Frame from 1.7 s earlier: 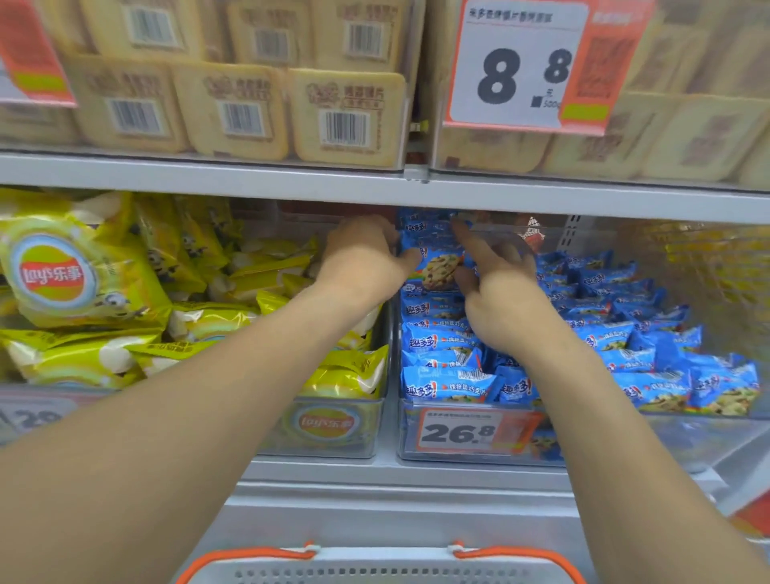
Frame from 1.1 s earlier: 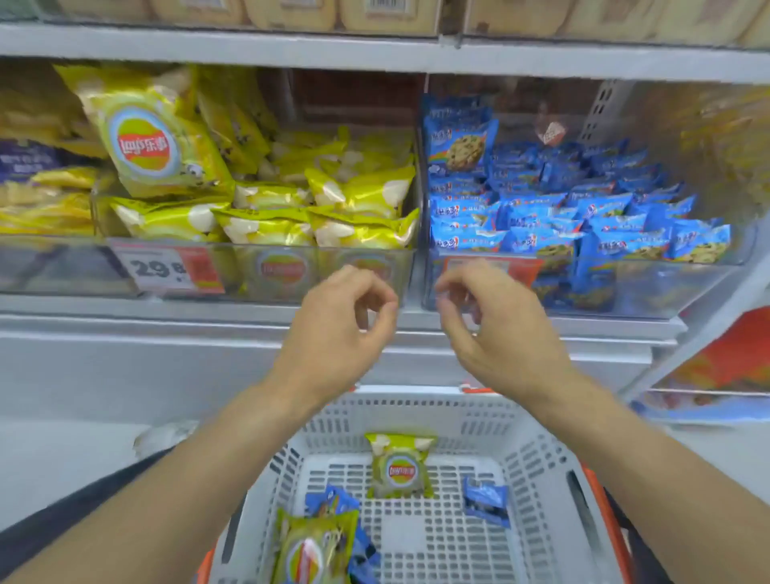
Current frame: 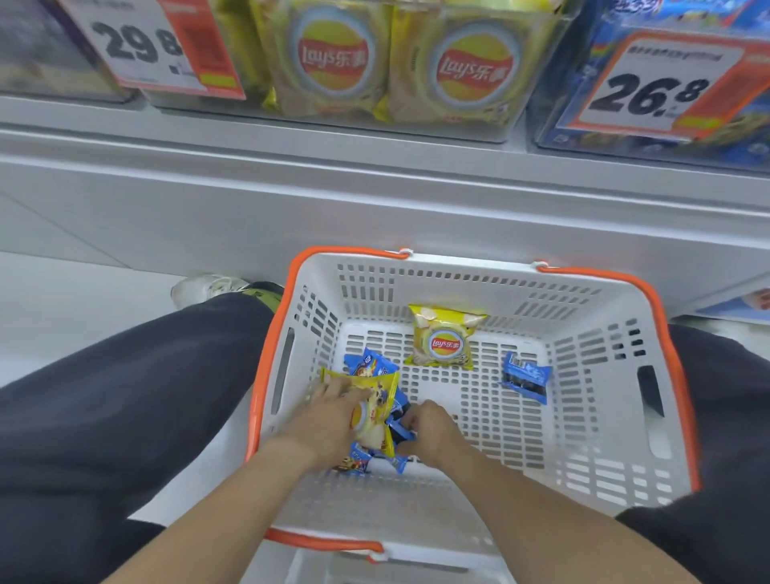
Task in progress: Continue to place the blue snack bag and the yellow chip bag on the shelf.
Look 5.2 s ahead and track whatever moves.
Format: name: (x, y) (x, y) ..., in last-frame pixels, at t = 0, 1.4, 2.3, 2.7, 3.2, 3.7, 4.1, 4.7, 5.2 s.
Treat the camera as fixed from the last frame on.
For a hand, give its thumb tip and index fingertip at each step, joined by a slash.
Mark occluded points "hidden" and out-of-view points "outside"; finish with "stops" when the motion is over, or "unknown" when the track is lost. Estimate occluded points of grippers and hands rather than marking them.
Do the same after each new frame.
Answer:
blue cookie snack bag: (399, 421) (568, 267) outside outside outside stops
blue cookie snack bag: (526, 377) (526, 377) (526, 377) (526, 377) (526, 377) (516, 371) (507, 377) (506, 349) (536, 278)
yellow Lay's chip bag: (365, 412) (404, 436) (404, 436) (404, 436) (404, 436) (359, 411) (352, 408) (426, 456) (426, 456)
left hand: (351, 428)/(370, 383) (533, 277)/(545, 233) outside outside (538, 216)/(543, 186) (399, 404)/(398, 371) (392, 437)/(388, 401) (489, 350)/(494, 311) (537, 296)/(507, 263)
right hand: (399, 454)/(409, 435) (581, 273)/(587, 233) outside outside (600, 245)/(586, 235) (533, 385)/(521, 345) (523, 393)/(521, 357) (523, 331)/(516, 347) (599, 283)/(556, 265)

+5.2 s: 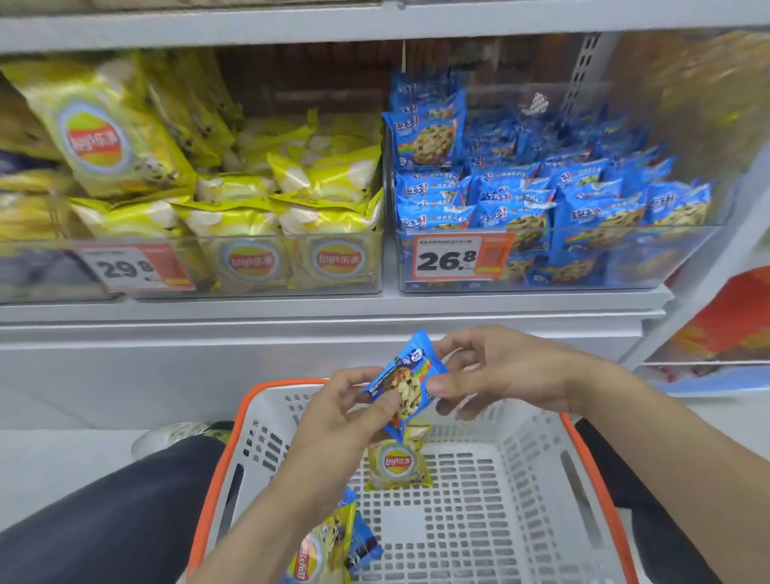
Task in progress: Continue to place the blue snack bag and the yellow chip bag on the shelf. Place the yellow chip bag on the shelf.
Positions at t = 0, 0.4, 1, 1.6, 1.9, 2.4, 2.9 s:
blue cookie snack bag: (405, 385) (429, 253) (432, 146) (434, 153) stops
yellow Lay's chip bag: (320, 549) (320, 549) (320, 549) (320, 549) (320, 549) (309, 551) (319, 502)
left hand: (399, 399)/(388, 377) (425, 299)/(400, 273) (427, 237)/(402, 162) (349, 238)/(356, 229) (326, 441)/(331, 431) (306, 562)/(307, 519) (308, 505)/(305, 485)
right hand: (425, 384)/(420, 373) (450, 284)/(459, 249) (446, 143)/(443, 126) (478, 183)/(466, 183) (375, 382)/(366, 377) (324, 574)/(339, 495) (330, 524)/(362, 483)

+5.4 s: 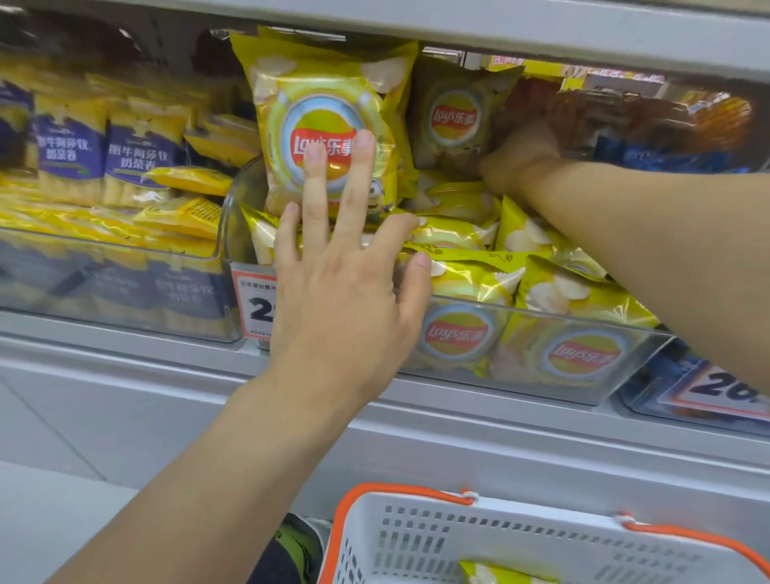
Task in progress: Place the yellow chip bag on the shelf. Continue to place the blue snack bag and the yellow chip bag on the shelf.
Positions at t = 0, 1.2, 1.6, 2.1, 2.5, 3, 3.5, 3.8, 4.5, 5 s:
yellow Lay's chip bag: (460, 117) hidden hidden hidden hidden (465, 133) stops
blue cookie snack bag: hidden outside outside outside outside outside outside (755, 538) outside (748, 249)
left hand: (422, 255)/(417, 233) outside outside outside outside outside outside/(596, 534) outside/(722, 528) (756, 350)/(723, 250) (751, 341)/(744, 266)
right hand: (456, 157)/(489, 124) outside outside outside outside outside outside/(706, 512) outside/(764, 522) outside outside

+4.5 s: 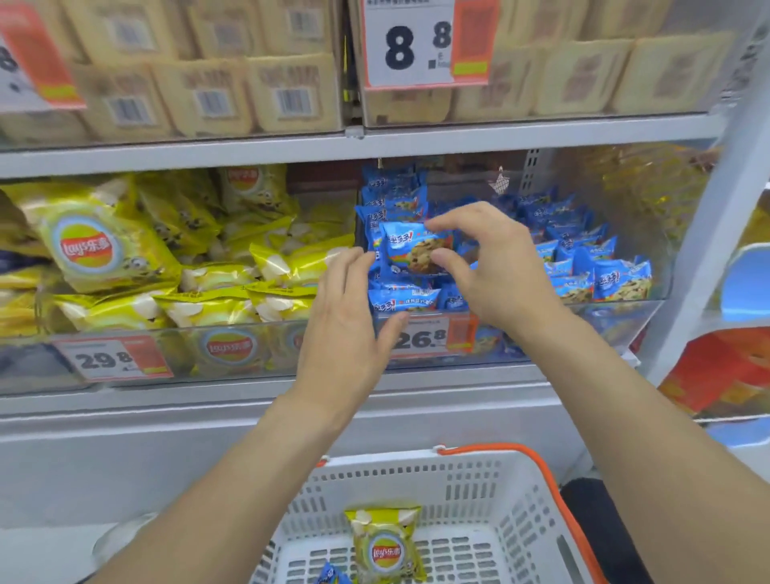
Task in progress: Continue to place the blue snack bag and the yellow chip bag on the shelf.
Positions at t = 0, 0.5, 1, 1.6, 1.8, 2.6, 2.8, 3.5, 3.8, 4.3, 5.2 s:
blue cookie snack bag: (333, 574) (333, 574) (333, 574) outside outside (383, 498) (414, 443) (495, 212) (476, 192) (444, 180) (444, 194)
left hand: (403, 316)/(371, 258) (384, 314)/(371, 269) outside/(303, 581) outside outside (362, 504)/(349, 504) (390, 445)/(384, 447) (443, 314)/(375, 236) (442, 320)/(382, 239) (442, 318)/(381, 238) (388, 378)/(389, 355)
right hand: (438, 250)/(429, 223) (426, 254)/(420, 205) (349, 550)/(325, 518) outside outside (393, 518)/(389, 483) (419, 467)/(424, 426) (492, 219)/(535, 196) (472, 186)/(510, 181) (442, 176)/(480, 161) (497, 249)/(497, 244)

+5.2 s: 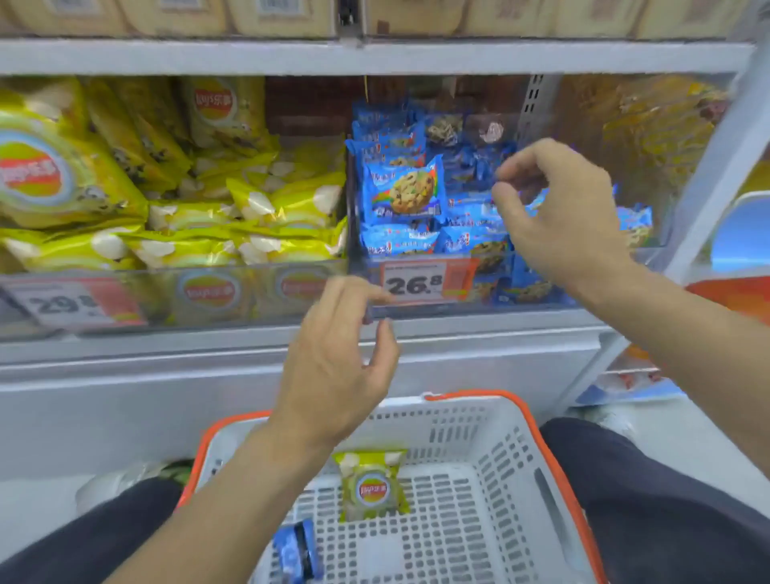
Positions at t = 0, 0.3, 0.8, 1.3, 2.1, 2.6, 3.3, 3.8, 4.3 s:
blue cookie snack bag: hidden hidden outside (309, 579) (402, 363) (526, 174) (447, 131) stops
left hand: (386, 321)/(387, 297) (321, 555)/(318, 532) outside outside/(275, 561) (386, 357)/(377, 357) (433, 261)/(369, 182) (415, 268)/(361, 180) (414, 271)/(361, 182) (322, 431)/(334, 416)
right hand: (504, 186)/(504, 181) (391, 459)/(379, 446) outside outside/(328, 571) (411, 390)/(416, 354) (512, 190)/(565, 165) (436, 133)/(479, 127) (454, 134)/(494, 125) (449, 282)/(451, 278)

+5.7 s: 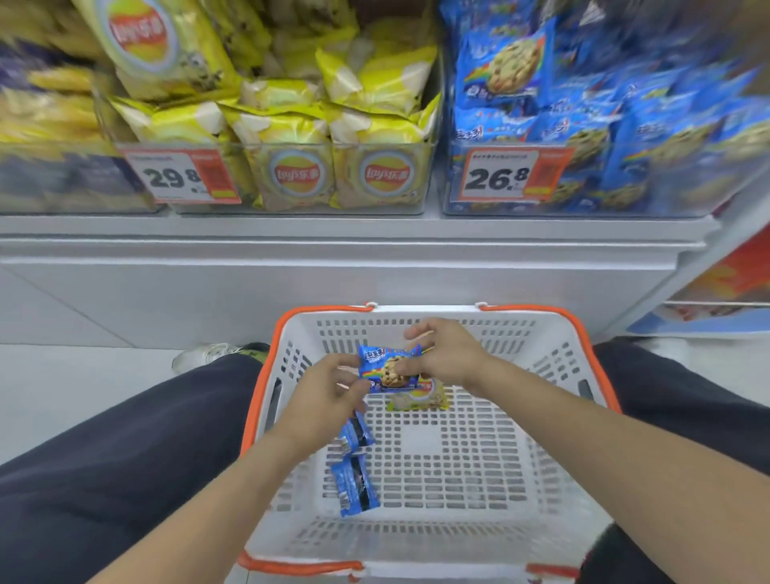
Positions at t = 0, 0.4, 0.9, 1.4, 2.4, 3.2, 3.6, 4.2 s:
blue cookie snack bag: (390, 368) (509, 227) outside (546, 4) (555, 9) stops
blue cookie snack bag: (354, 432) (354, 432) (354, 432) (354, 432) (354, 432) (344, 421) (352, 396) (468, 265)
left hand: (365, 381)/(362, 364) (454, 244)/(456, 221) (487, 164)/(453, 75) (490, 162)/(453, 96) (325, 394)/(328, 372) (313, 413)/(310, 414) (341, 391)/(329, 360) (462, 261)/(446, 246)
right hand: (397, 374)/(404, 342) (492, 235)/(505, 219) outside (557, 11)/outside (425, 350)/(414, 347) (343, 447)/(353, 420) (366, 394)/(358, 400) (477, 274)/(481, 241)

